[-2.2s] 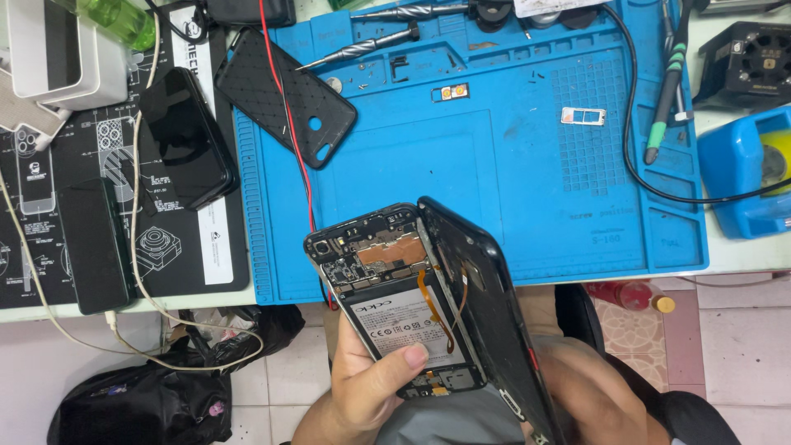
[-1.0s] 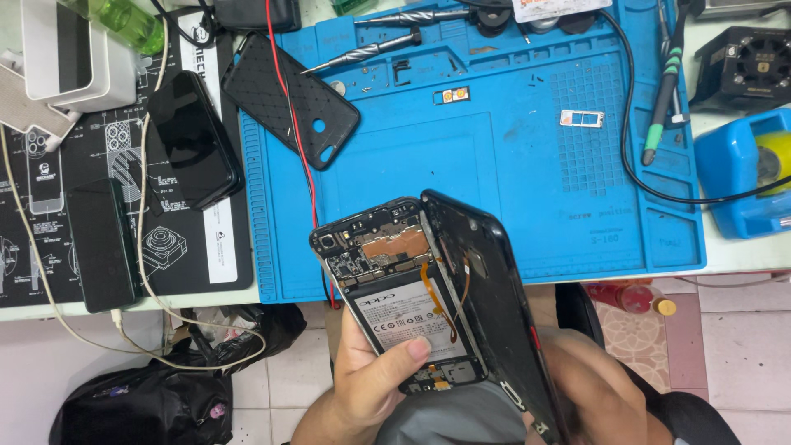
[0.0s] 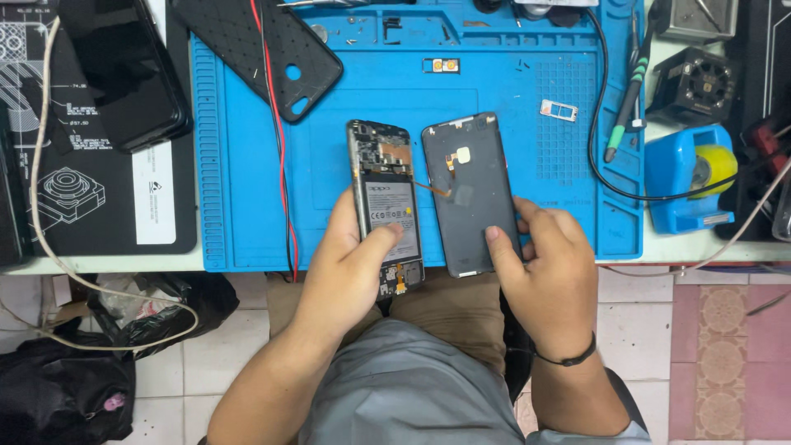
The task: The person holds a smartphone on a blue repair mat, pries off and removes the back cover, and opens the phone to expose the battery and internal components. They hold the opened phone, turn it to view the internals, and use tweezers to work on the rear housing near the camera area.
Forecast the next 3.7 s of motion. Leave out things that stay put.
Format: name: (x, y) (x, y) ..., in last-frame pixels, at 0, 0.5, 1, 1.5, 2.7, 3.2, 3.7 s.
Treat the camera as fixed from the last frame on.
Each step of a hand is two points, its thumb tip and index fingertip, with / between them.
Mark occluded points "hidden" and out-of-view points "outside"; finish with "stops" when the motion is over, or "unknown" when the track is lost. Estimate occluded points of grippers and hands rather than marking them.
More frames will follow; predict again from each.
opened smartphone body with exposed battery: (386, 208) (393, 202) (396, 202) (395, 203) (403, 199) (394, 199) (351, 200)
black phone back cover with orange flex cable: (471, 194) (435, 225) (435, 225) (435, 225) (435, 225) (435, 225) (456, 204)
left hand: (392, 227)/(390, 185) (389, 226)/(387, 185) (387, 227)/(387, 185) (390, 226)/(388, 182) (389, 227)/(391, 183) (381, 228)/(375, 184) (342, 236)/(300, 169)
right hand: (492, 233)/(516, 199) (426, 187)/(421, 167) (413, 182)/(407, 165) (407, 185)/(408, 166) (413, 181)/(412, 165) (470, 159)/(479, 139) (492, 209)/(502, 183)

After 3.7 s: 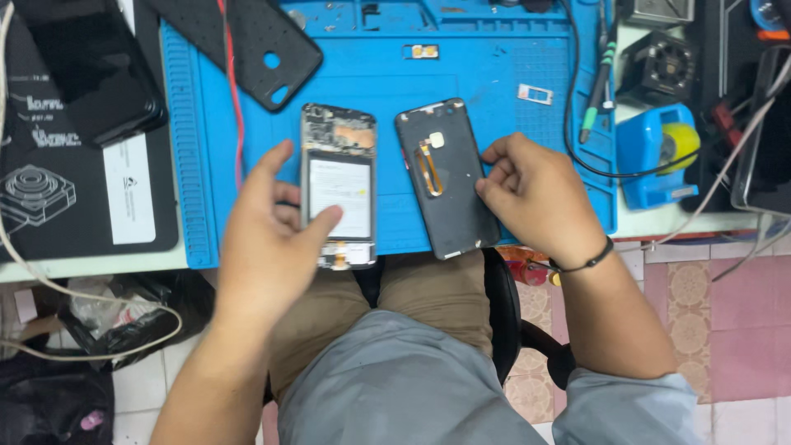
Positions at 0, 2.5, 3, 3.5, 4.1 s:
opened smartphone body with exposed battery: (339, 187) (293, 180) stops
black phone back cover with orange flex cable: (447, 179) (434, 166) stops
left hand: (336, 217)/(290, 153) (350, 223)/(371, 233) (340, 222)/(367, 231) (342, 248)/(366, 266) (338, 267)/(353, 258)

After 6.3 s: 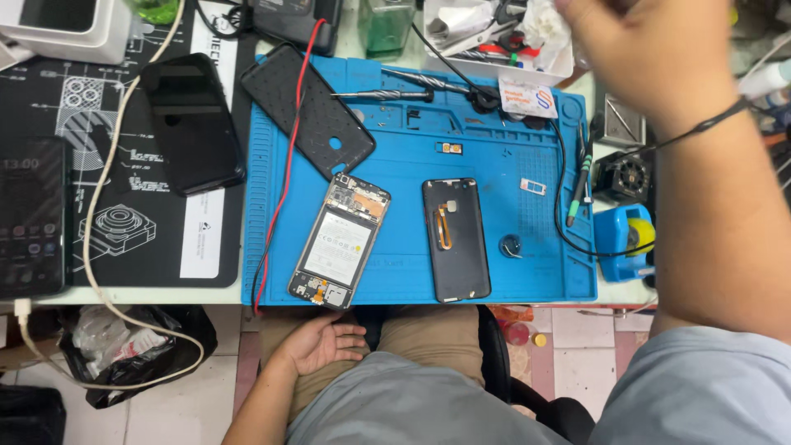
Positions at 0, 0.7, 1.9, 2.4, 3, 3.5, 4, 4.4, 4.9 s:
black phone back cover with orange flex cable: (456, 240) (456, 240) (456, 240) (456, 240) (456, 240) (456, 240) (454, 240) (447, 239) (458, 260)
metal tweezers: hidden hidden hidden hidden (541, 274) (469, 371) (538, 322) (547, 324) (562, 330)
left hand: (346, 297)/(373, 319) (336, 272)/(376, 288) (340, 288)/(373, 303) (343, 293)/(374, 310) (419, 385)/(429, 358) (463, 416)/(473, 396) (475, 303)/(436, 260) (462, 287)/(422, 241) (483, 339)/(454, 289)

